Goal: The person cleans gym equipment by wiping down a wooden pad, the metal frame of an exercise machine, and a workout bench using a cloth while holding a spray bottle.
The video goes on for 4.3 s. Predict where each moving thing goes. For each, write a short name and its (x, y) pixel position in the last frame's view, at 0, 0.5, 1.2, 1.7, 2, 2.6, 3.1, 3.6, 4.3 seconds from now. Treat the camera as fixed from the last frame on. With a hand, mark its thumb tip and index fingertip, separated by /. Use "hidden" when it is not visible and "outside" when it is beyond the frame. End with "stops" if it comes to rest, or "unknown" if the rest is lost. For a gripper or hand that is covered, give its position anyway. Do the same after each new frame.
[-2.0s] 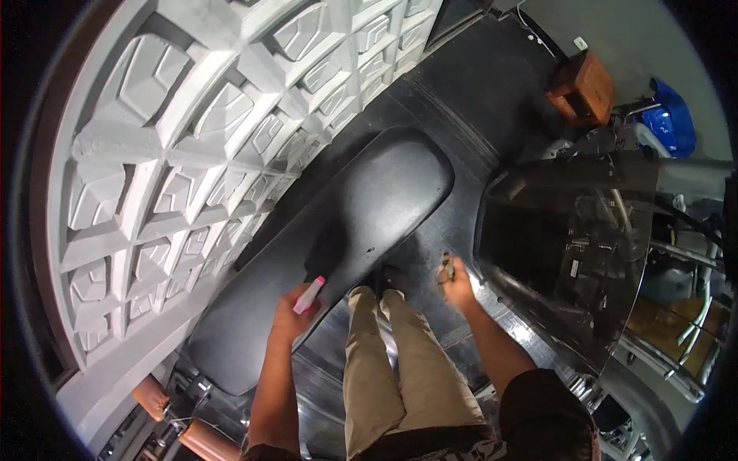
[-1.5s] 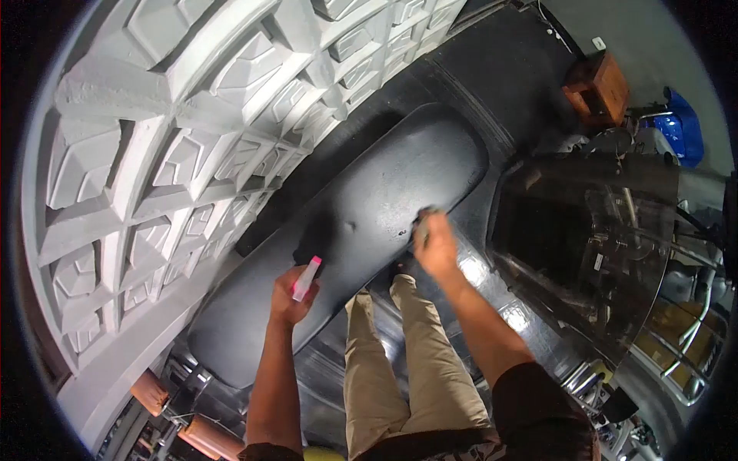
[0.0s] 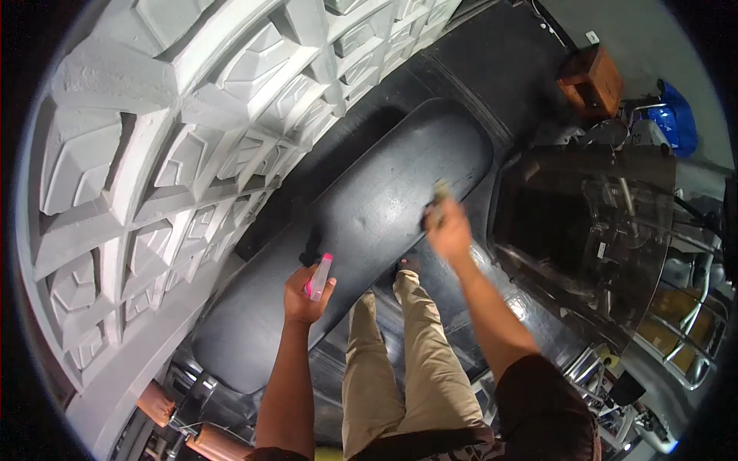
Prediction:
grey-green cleaning cloth: (438, 203) (448, 214) (360, 259) (378, 202) (355, 266) (359, 287) (394, 195) (398, 188) (357, 166)
right hand: (430, 211)/(441, 197) (450, 224)/(451, 211) (357, 282)/(345, 268) (378, 216)/(382, 196) (354, 286)/(341, 272) (339, 308)/(330, 296) (394, 207)/(399, 187) (402, 201)/(402, 185) (354, 184)/(358, 167)

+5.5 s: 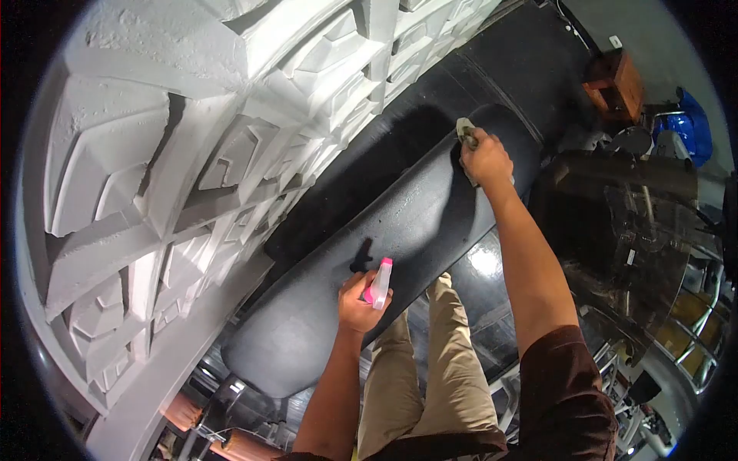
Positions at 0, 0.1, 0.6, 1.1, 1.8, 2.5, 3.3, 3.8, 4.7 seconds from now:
pink and clear spray bottle: (378, 285) (380, 285) (382, 285) (383, 285) (386, 284) (386, 282) (385, 277) (388, 274) (393, 296)
grey-green cleaning cloth: (467, 136) (448, 140) (450, 148) (394, 214) (395, 220) (400, 224) (442, 222) (432, 236) (412, 306)
left hand: (388, 290)/(380, 277) (389, 291)/(381, 277) (389, 291)/(381, 277) (390, 290)/(380, 281) (395, 290)/(385, 275) (399, 288)/(390, 275) (397, 284)/(385, 272) (398, 283)/(386, 270) (398, 302)/(390, 286)
right hand: (463, 145)/(470, 134) (447, 152)/(450, 142) (452, 158)/(456, 143) (375, 223)/(375, 215) (375, 230)/(370, 222) (409, 246)/(395, 232) (456, 230)/(445, 218) (434, 253)/(434, 236) (410, 317)/(402, 301)

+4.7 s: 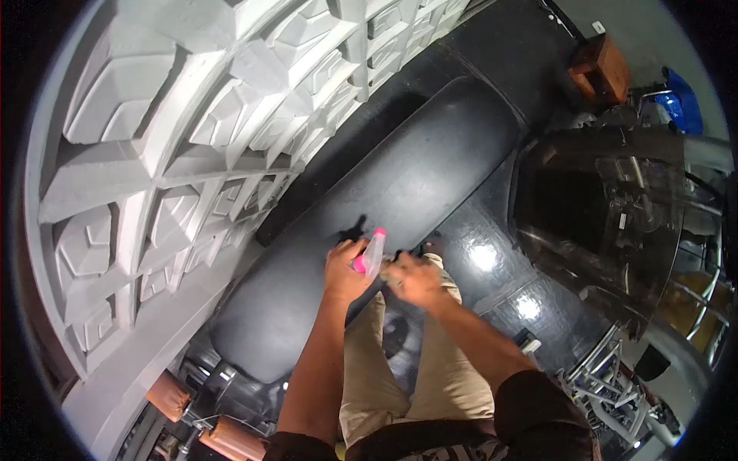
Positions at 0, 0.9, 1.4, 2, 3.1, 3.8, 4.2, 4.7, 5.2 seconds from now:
pink and clear spray bottle: (371, 254) (302, 326) (306, 318) (302, 309) stops
grey-green cleaning cloth: (394, 272) (341, 310) (409, 238) (422, 221) (336, 302) (330, 299) (418, 211) (347, 324) (393, 275)
left hand: (376, 260)/(367, 243) (310, 331)/(307, 320) (314, 325)/(307, 313) (313, 320)/(305, 305) stops
right hand: (393, 285)/(384, 266) (350, 325)/(342, 308) (402, 246)/(410, 236) (419, 230)/(426, 214) (342, 320)/(334, 304) (339, 321)/(330, 307) (413, 214)/(423, 198) (360, 335)/(342, 324) (383, 280)/(394, 267)

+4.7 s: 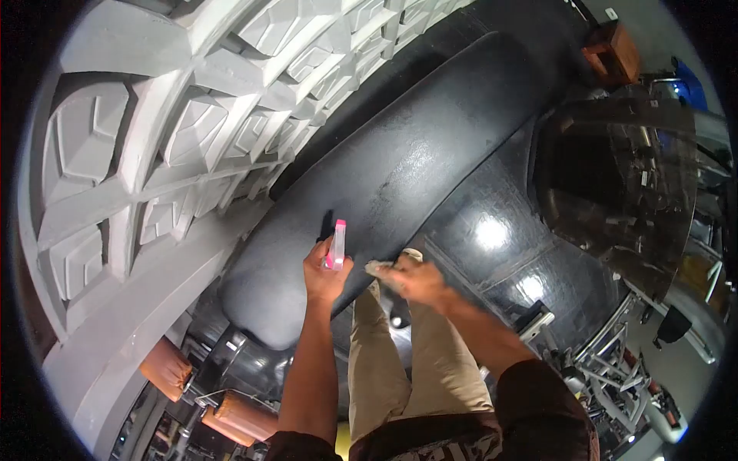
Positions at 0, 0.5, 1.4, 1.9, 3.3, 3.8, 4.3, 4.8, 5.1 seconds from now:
pink and clear spray bottle: (337, 247) (335, 247) (319, 269) (302, 266) (293, 252) (294, 252) (293, 250) (303, 253) (296, 256)
grey-green cleaning cloth: (382, 271) (438, 210) (409, 153) (333, 240) (327, 244) (379, 152) (347, 202) (393, 167) (319, 229)
left hand: (346, 259)/(339, 240) (345, 261)/(339, 242) (327, 280)/(323, 263) (305, 277)/(302, 259) (303, 268)/(298, 251) (304, 268)/(299, 252) (303, 267)/(299, 251) (308, 270)/(305, 251) (306, 269)/(297, 247)
right hand: (396, 284)/(377, 269) (427, 216)/(438, 203) (406, 154)/(418, 142) (347, 259)/(336, 247) (319, 264)/(313, 248) (369, 166)/(382, 152) (357, 220)/(352, 201) (386, 176)/(398, 161) (322, 253)/(314, 238)

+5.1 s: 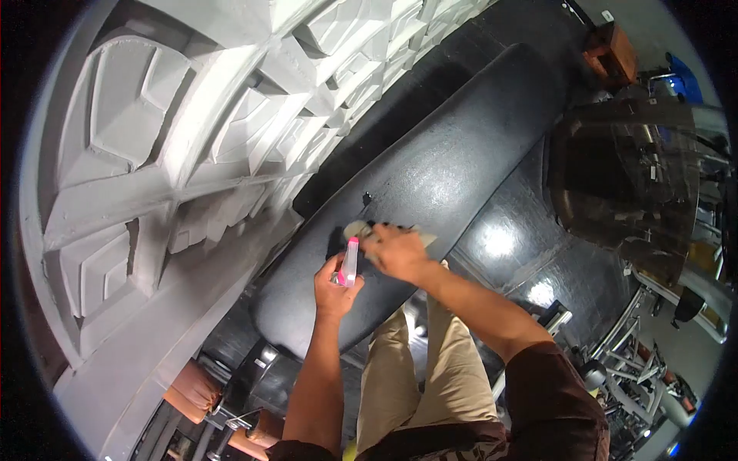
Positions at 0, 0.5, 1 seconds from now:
grey-green cleaning cloth: (371, 234) (455, 126) (385, 164)
right hand: (376, 258)/(366, 243) (450, 134)/(458, 124) (388, 169)/(382, 158)

